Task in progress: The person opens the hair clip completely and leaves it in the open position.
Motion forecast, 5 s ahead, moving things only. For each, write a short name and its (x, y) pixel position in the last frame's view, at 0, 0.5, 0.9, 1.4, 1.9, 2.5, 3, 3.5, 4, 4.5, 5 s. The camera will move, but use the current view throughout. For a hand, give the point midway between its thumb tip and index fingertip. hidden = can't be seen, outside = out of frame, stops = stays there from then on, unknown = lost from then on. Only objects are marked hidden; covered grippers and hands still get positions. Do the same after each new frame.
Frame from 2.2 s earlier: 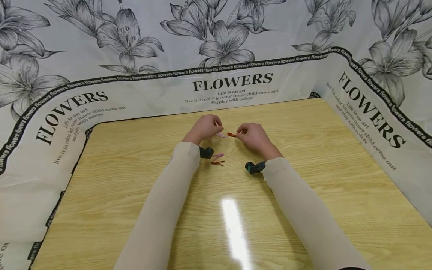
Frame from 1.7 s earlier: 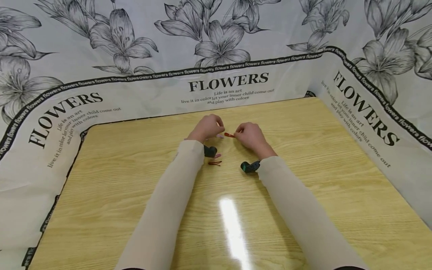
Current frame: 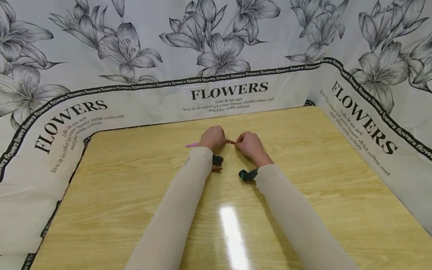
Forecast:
dark red hair clip: (231, 142) (230, 142) (230, 142) (227, 141) (225, 140) (220, 141) (217, 143) (213, 147) (212, 150) stops
left hand: (230, 141) (230, 141) (231, 141) (229, 142) (227, 141) (222, 142) (218, 143) (216, 147) (214, 150) stops
right hand: (243, 144) (242, 143) (241, 143) (239, 141) (237, 140) (232, 140) (229, 142) (225, 145) stops

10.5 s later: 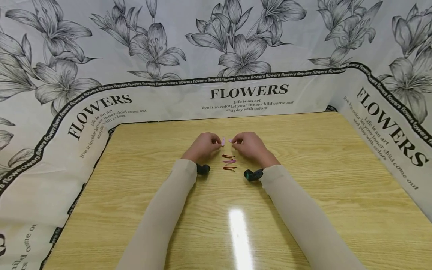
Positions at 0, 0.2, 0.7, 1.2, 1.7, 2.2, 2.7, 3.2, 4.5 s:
left hand: (228, 145) (229, 143) (233, 138) (235, 139) (236, 140) (235, 141) (236, 141) (233, 140) (229, 144)

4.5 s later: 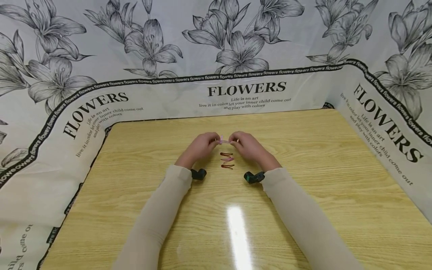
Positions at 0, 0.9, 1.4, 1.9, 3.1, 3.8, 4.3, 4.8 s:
light pink hair clip: (225, 142) (225, 146) (224, 147) (225, 148) (224, 151) (217, 156) (214, 157) (213, 159)
left hand: (227, 142) (226, 147) (227, 147) (227, 148) (225, 151) (218, 154) (216, 156) (215, 158)
right hand: (237, 142) (236, 147) (237, 147) (238, 147) (236, 151) (228, 155) stops

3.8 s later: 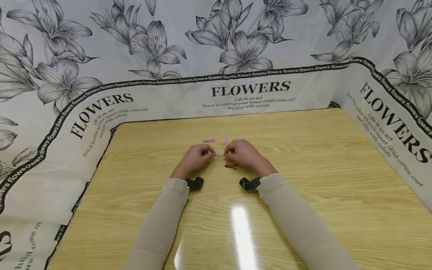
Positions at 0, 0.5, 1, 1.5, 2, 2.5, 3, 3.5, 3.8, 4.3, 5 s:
left hand: (222, 154) (219, 156) (218, 158) (218, 158) (218, 157) (219, 156) (218, 151) (214, 147) (212, 142) stops
right hand: (232, 156) (229, 156) (228, 156) (228, 157) (228, 157) (228, 153) (227, 151) (222, 143) (220, 142) (218, 141) (220, 138)

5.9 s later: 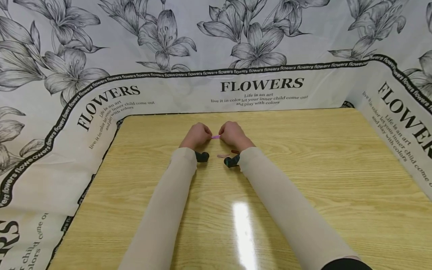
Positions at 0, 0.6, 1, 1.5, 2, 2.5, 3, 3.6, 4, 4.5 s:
bright pink hair clip: (216, 137) (216, 137) (216, 136) (218, 136) (224, 140) (227, 142) stops
left hand: (218, 136) (218, 137) (218, 135) (220, 137) (226, 140) (228, 142) stops
right hand: (227, 136) (226, 137) (226, 134) (228, 136) (236, 140) (239, 142) stops

